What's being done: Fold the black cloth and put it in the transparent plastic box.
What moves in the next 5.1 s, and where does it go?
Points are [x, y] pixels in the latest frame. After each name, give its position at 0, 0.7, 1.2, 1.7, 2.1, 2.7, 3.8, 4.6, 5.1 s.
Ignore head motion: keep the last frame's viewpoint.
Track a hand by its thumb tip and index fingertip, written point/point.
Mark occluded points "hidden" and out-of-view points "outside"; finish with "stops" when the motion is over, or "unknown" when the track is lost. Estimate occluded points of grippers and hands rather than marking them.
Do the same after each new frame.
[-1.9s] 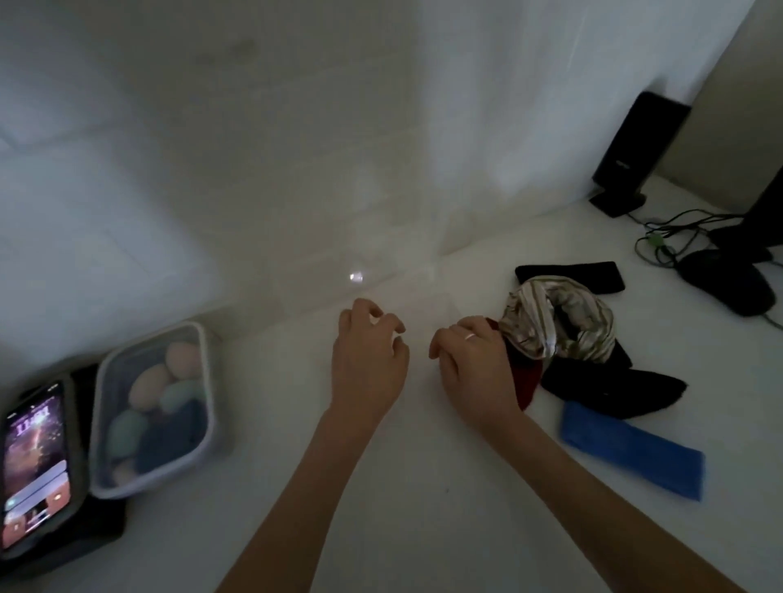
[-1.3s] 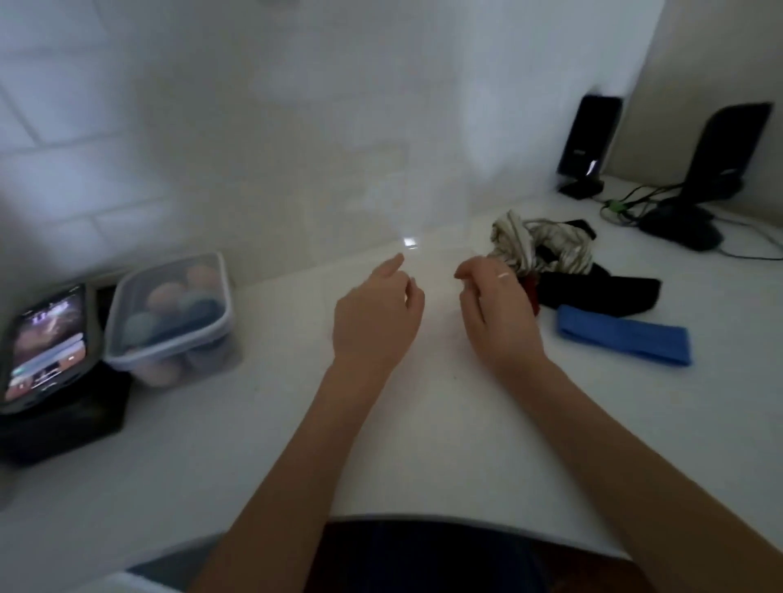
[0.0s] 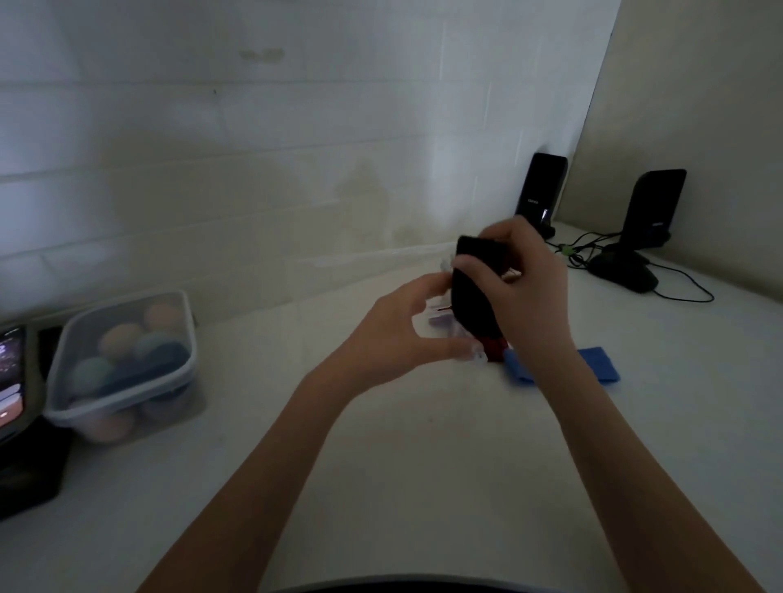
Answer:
black cloth band: [475, 286] [372, 290] [368, 271] [339, 290] [353, 273] [373, 292] [372, 286] [338, 368] [325, 392]
left hand: [484, 346]/[468, 278] [362, 273]/[365, 290] [363, 266]/[367, 268] [333, 266]/[357, 274] [341, 275]/[360, 267] [368, 296]/[389, 279] [377, 298]/[377, 290] [295, 358]/[302, 341] [300, 360]/[314, 356]
right hand: [457, 252]/[476, 243] [396, 240]/[391, 260] [367, 276]/[368, 271] [348, 303]/[335, 275] [346, 278]/[351, 269] [356, 275]/[369, 252] [370, 255]/[372, 254] [339, 353]/[352, 340] [317, 380]/[315, 368]

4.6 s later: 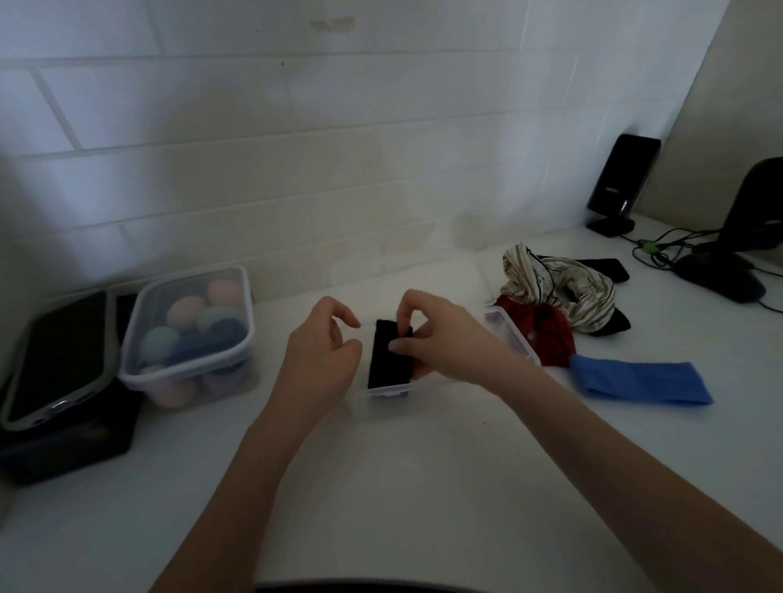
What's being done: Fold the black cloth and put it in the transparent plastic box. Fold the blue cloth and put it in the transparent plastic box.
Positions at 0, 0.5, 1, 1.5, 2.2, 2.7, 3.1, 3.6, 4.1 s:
black cloth band: [390, 358] [375, 381] [376, 385] [373, 385] [381, 386] stops
blue cloth band: [640, 380] [640, 380] [640, 380] [640, 380] [653, 375] [605, 344] [486, 285] [402, 275] [441, 291]
left hand: [347, 343]/[355, 327] [352, 345]/[366, 344] [350, 336]/[361, 339] [355, 331]/[359, 338] [353, 340]/[366, 336] [389, 321]/[400, 315] [440, 266]/[479, 315] [413, 279]/[428, 278] [431, 305]/[456, 298]
right hand: [391, 342]/[406, 330] [367, 368]/[365, 355] [371, 393]/[363, 363] [377, 386]/[368, 355] [556, 382]/[552, 342] [604, 324]/[585, 306] [499, 275]/[470, 256] [411, 319]/[401, 299] [446, 264]/[440, 271]

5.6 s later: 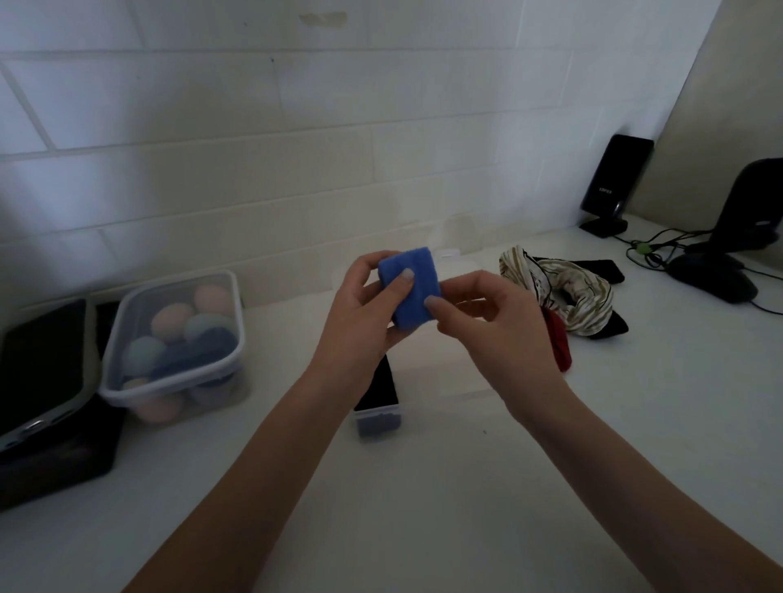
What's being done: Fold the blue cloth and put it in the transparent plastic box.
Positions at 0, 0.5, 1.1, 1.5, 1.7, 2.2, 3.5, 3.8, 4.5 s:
blue cloth band: [410, 287] [398, 293] [410, 291] [406, 293] [397, 296] [412, 314] [404, 396] [403, 399] [398, 407]
left hand: [408, 270]/[407, 257] [394, 263]/[405, 255] [409, 263]/[425, 256] [400, 263]/[418, 253] [390, 260]/[407, 259] [432, 286]/[427, 284] [369, 375]/[392, 356] [379, 375]/[401, 365] [400, 384]/[375, 387]
right hand: [427, 296]/[431, 289] [432, 307]/[435, 292] [428, 304]/[418, 292] [422, 310]/[420, 304] [419, 317]/[414, 316] [420, 299]/[424, 281] [407, 378]/[410, 361] [406, 390]/[395, 360] [395, 394]/[388, 388]

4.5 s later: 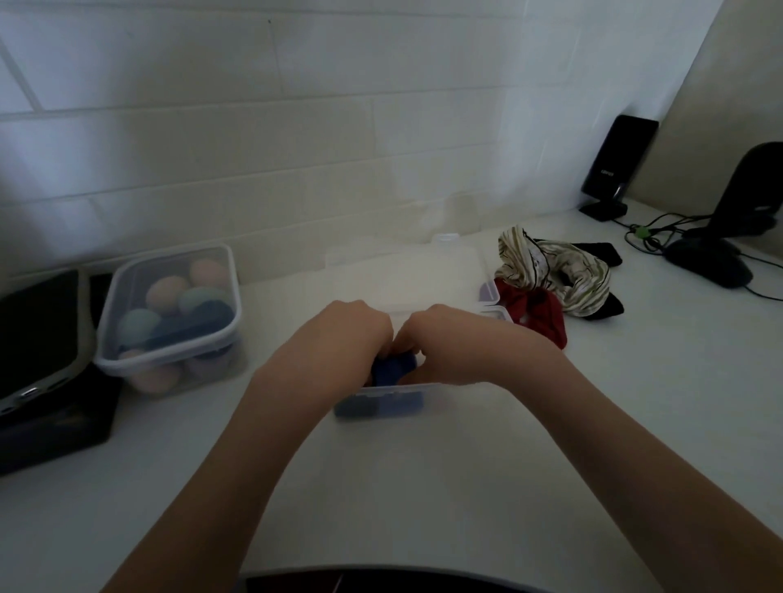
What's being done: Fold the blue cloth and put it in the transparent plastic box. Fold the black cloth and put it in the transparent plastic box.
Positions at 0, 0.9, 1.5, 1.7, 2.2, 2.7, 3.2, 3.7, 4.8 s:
blue cloth band: [395, 379] [422, 390] stops
black cloth band: hidden hidden [602, 289] [604, 270] [475, 278] [455, 244] [452, 266] [461, 277] [433, 283]
left hand: [397, 360]/[372, 362] [380, 360]/[405, 342] [442, 358]/[423, 378] [418, 321]/[424, 327] [468, 332]/[441, 266] [500, 316]/[458, 234] [468, 277]/[470, 252] [474, 282]/[476, 280] [435, 286]/[453, 275]
right hand: [391, 370]/[385, 364] [604, 295]/[612, 273] [601, 296]/[606, 273] [594, 261]/[594, 243] [498, 218]/[489, 208] [486, 198]/[478, 166] [452, 228]/[475, 178] [472, 222]/[458, 211] [439, 288]/[434, 268]

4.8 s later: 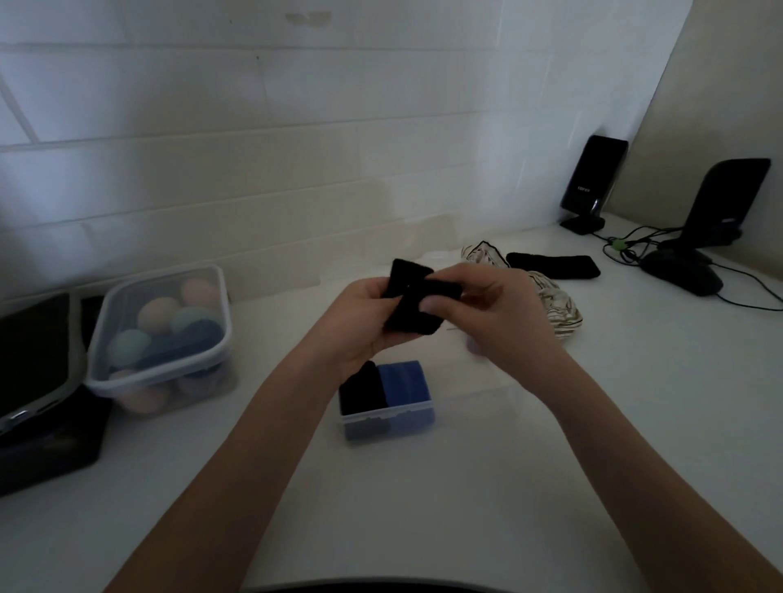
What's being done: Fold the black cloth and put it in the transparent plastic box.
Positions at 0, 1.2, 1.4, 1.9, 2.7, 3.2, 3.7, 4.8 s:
black cloth band: [416, 298] [449, 310] [436, 323] [464, 303] [458, 377] [442, 391] [442, 394] [446, 398]
left hand: [419, 301]/[435, 289] [449, 324]/[472, 320] [448, 324]/[470, 321] [438, 272]/[462, 301] [407, 355]/[419, 340] [396, 387]/[421, 370] [406, 405]/[422, 373] [403, 401]/[421, 369]
right hand: [421, 302]/[416, 284] [436, 283]/[437, 268] [423, 300]/[420, 293] [453, 279]/[456, 260] [443, 337]/[455, 329] [435, 386]/[420, 359] [433, 387]/[419, 380] [436, 397]/[426, 355]

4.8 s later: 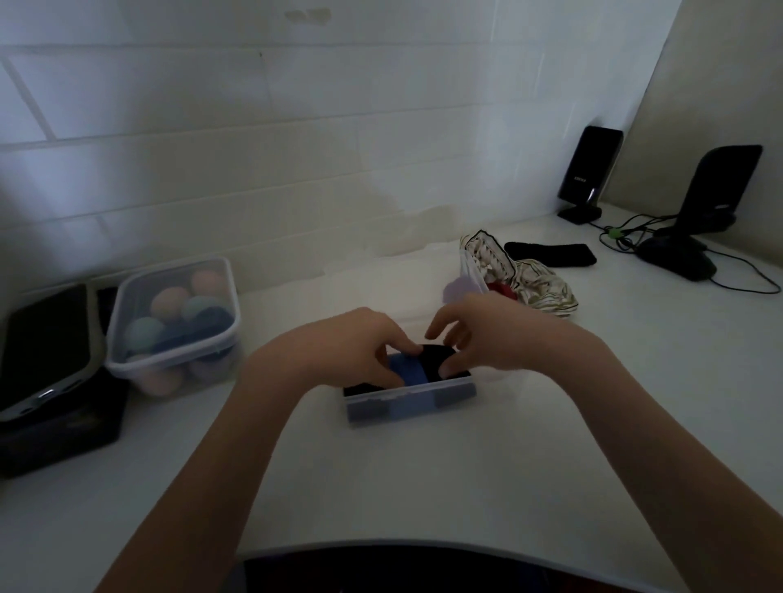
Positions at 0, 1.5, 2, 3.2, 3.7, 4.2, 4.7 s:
black cloth band: [551, 253] [525, 238] [459, 270] [484, 287] [495, 296] [488, 299] [482, 303]
left hand: [404, 381]/[422, 352] [387, 292]/[397, 292] [427, 248]/[447, 268] [462, 317]/[487, 306] [474, 315]/[501, 313] [487, 316]/[496, 319] [469, 298]/[462, 297]
right hand: [436, 376]/[426, 339] [535, 239]/[530, 224] [458, 306]/[444, 286] [476, 282]/[482, 281] [485, 280]/[495, 280] [497, 269]/[503, 279] [485, 291]/[475, 269]

